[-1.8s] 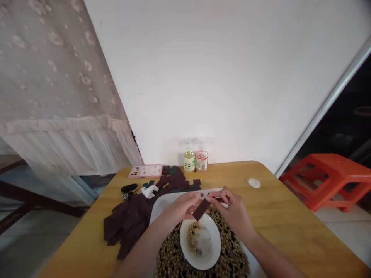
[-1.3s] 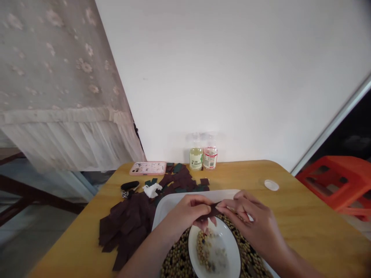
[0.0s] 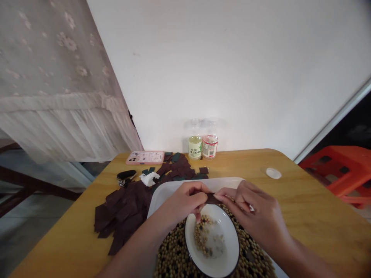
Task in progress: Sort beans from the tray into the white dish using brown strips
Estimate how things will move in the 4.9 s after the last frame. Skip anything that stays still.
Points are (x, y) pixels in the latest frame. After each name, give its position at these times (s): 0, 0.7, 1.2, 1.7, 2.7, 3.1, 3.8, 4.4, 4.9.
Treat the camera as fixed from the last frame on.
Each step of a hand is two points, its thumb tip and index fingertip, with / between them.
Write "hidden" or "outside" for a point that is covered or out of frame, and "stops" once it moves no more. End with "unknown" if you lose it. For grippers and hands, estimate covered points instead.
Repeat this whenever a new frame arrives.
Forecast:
left hand: (207, 199)/(214, 201) (210, 203)/(216, 204) (207, 200)/(213, 202) (205, 199)/(209, 198) stops

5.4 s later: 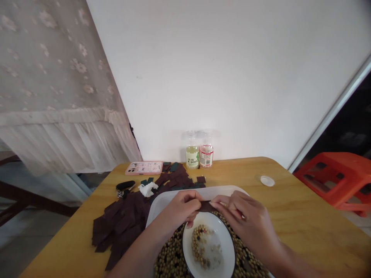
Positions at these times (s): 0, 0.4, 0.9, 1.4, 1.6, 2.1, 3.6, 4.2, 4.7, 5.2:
right hand: (220, 203)/(236, 223) (218, 204)/(234, 224) (218, 205)/(225, 220) (217, 206)/(221, 216) (219, 203)/(227, 218) (219, 204)/(223, 217) (218, 204)/(235, 225) stops

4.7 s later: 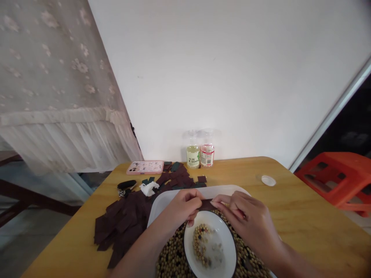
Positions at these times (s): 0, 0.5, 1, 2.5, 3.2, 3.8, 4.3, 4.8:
left hand: (201, 203)/(202, 203) (200, 205)/(203, 202) (203, 210)/(207, 210) (206, 204)/(206, 204) (206, 204)/(204, 203) stops

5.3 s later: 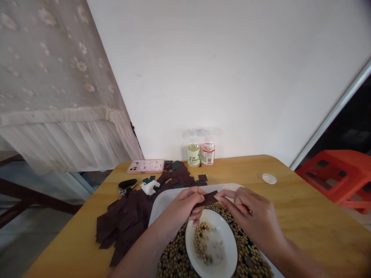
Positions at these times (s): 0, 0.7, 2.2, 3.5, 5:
brown rectangular strip: (208, 198) (210, 197) (210, 202) (207, 198) (213, 205)
left hand: (206, 199)/(206, 199) (207, 199)/(206, 198) (209, 200)/(209, 202) (205, 185)/(197, 196) (213, 195)/(210, 199)
right hand: (224, 198)/(245, 220) (226, 201)/(236, 220) (227, 198)/(242, 220) (217, 206)/(240, 213) (217, 203)/(244, 214)

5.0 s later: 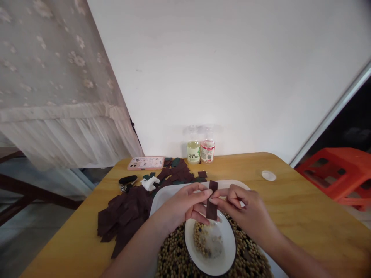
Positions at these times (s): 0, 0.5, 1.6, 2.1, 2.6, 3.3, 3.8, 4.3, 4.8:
brown rectangular strip: (212, 200) (216, 192) (216, 188) (218, 187) (219, 186) (220, 189) (219, 191) stops
left hand: (212, 191)/(209, 195) (209, 190)/(212, 190) (212, 192)/(217, 195) (212, 193)/(215, 197) (213, 191)/(219, 198) (214, 194)/(220, 202) (215, 194)/(221, 200) (216, 195)/(222, 202) (216, 195)/(223, 203)
right hand: (216, 199)/(242, 209) (222, 192)/(245, 206) (222, 192)/(243, 205) (221, 199)/(241, 213) (221, 201)/(223, 202) (224, 198)/(228, 201) (226, 193)/(238, 206) (224, 192)/(246, 208) (224, 191)/(242, 202)

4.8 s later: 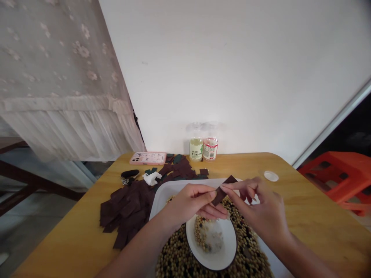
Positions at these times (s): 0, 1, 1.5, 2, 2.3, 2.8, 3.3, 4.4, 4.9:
left hand: (219, 192)/(226, 201) (222, 194)/(229, 204) (224, 205)/(229, 195) (224, 206)/(228, 200) (224, 207)/(228, 200) (219, 199)/(220, 193) (217, 195)/(218, 191) (216, 194)/(218, 189) (214, 193)/(218, 188)
right hand: (228, 189)/(246, 200) (228, 192)/(234, 197) (227, 192)/(248, 207) (228, 192)/(248, 208) (229, 191)/(244, 205) (226, 193)/(240, 208) (229, 191)/(246, 209) (233, 188)/(251, 208) (231, 189)/(253, 209)

